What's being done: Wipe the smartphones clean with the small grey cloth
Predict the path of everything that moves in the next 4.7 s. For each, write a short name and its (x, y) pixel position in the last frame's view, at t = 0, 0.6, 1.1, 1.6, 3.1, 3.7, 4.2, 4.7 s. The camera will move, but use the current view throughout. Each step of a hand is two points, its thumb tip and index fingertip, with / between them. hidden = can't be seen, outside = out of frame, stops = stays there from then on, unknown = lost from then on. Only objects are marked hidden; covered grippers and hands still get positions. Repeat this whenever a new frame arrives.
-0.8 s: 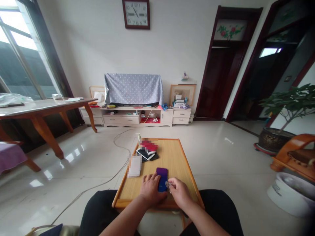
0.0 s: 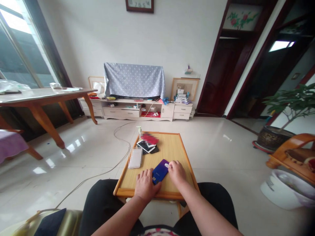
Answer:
small grey cloth: (167, 166) (161, 168) (154, 173) (153, 169) (172, 166) (160, 176) (155, 175) (155, 174)
left hand: (159, 183)/(154, 170) (157, 183)/(152, 171) (154, 182)/(152, 171) (154, 181)/(152, 170) (159, 184)/(155, 174) (158, 185)/(156, 174) (157, 184)/(155, 176) (153, 185)/(151, 170)
right hand: (169, 167)/(168, 169) (160, 176)/(158, 171) (156, 178)/(153, 173) (155, 175)/(151, 170) (169, 173)/(168, 167) (165, 175)/(163, 176) (160, 177)/(156, 180) (157, 179)/(152, 177)

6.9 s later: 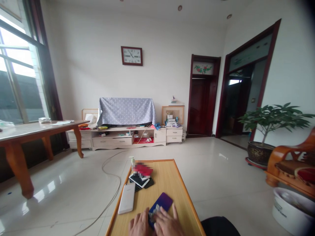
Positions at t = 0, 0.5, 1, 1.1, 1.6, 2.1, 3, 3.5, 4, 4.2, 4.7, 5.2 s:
blue-purple smartphone: (159, 207) (160, 208) (160, 208) (159, 210) (157, 210) (154, 214) (157, 210) (156, 210) (154, 206) (155, 208) (153, 209) (151, 213)
small grey cloth: (156, 210) (161, 207) (164, 205) (168, 199) (158, 203) (157, 196) (166, 196) (166, 209) (160, 213) (161, 214) (153, 213) (151, 207)
left hand: (150, 232)/(148, 210) (153, 230)/(149, 210) (152, 229)/(150, 210) (153, 229)/(150, 210) (151, 230)/(149, 210) (153, 230)/(148, 209) (154, 230)/(152, 216) (144, 219)/(147, 205) (155, 222)/(152, 205) (157, 222)/(149, 205) (151, 230)/(147, 212) (150, 232)/(146, 212)
right hand: (156, 223)/(151, 216) (160, 221)/(156, 211) (162, 215)/(157, 208) (165, 209)/(160, 204) (158, 211)/(153, 207) (155, 204)/(152, 200) (168, 204)/(164, 198) (172, 210)/(168, 215) (165, 217)/(161, 219) (164, 215)/(162, 218) (156, 221)/(151, 215) (154, 218)/(150, 210)

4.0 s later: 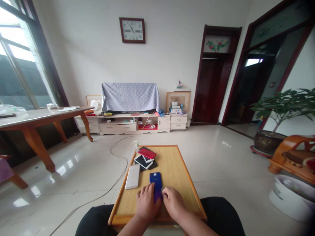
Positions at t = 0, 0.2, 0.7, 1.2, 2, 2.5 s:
blue-purple smartphone: (157, 186) (157, 187) (156, 188) (154, 192) (150, 196) (152, 195)
small grey cloth: (162, 191) (163, 192) (156, 192) (154, 186) (148, 182) (155, 177)
left hand: (157, 199)/(154, 185) (159, 199)/(152, 185) (154, 205)/(149, 190) (152, 206)/(149, 191) (152, 209)/(150, 195) (151, 210)/(149, 198)
right hand: (167, 195)/(163, 196) (166, 194)/(164, 196) (158, 199)/(154, 193) (157, 196)/(153, 189) (151, 188)/(147, 185) (156, 188)/(156, 179)

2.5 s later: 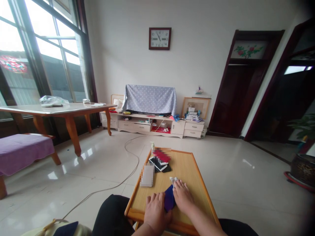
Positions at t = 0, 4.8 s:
blue-purple smartphone: (170, 196) (186, 191)
small grey cloth: (173, 180) (186, 189)
left hand: (170, 211)/(167, 198) (188, 195)/(181, 199)
right hand: (174, 190)/(173, 182) (189, 197)/(185, 187)

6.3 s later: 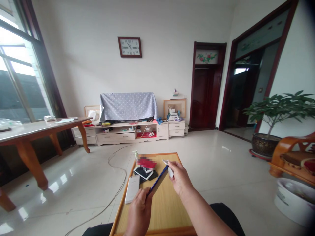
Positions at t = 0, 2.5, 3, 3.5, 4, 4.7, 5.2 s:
blue-purple smartphone: (158, 181) (152, 179) (150, 180) (160, 189) (165, 200) (167, 199) (156, 188)
small grey cloth: (170, 170) (156, 199) (160, 196) hidden hidden (166, 179) (167, 199)
left hand: (154, 194)/(154, 191) (153, 183)/(154, 186) (152, 184)/(152, 186) (165, 194)/(164, 198) (171, 201)/(171, 203) (168, 202)/(169, 204) (158, 192)/(160, 194)
right hand: (169, 161)/(171, 164) (154, 194)/(155, 196) (159, 187)/(160, 190) unknown

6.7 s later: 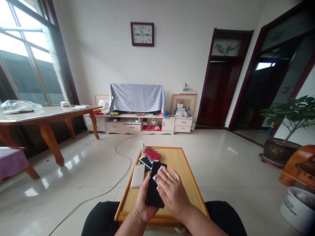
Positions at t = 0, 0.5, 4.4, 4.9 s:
blue-purple smartphone: (156, 186) (158, 188) (162, 191) (160, 193)
small grey cloth: (158, 174) (162, 167) hidden hidden
left hand: (153, 175)/(163, 175) (155, 176)/(163, 174) (153, 207)/(152, 191) (152, 210)/(150, 190)

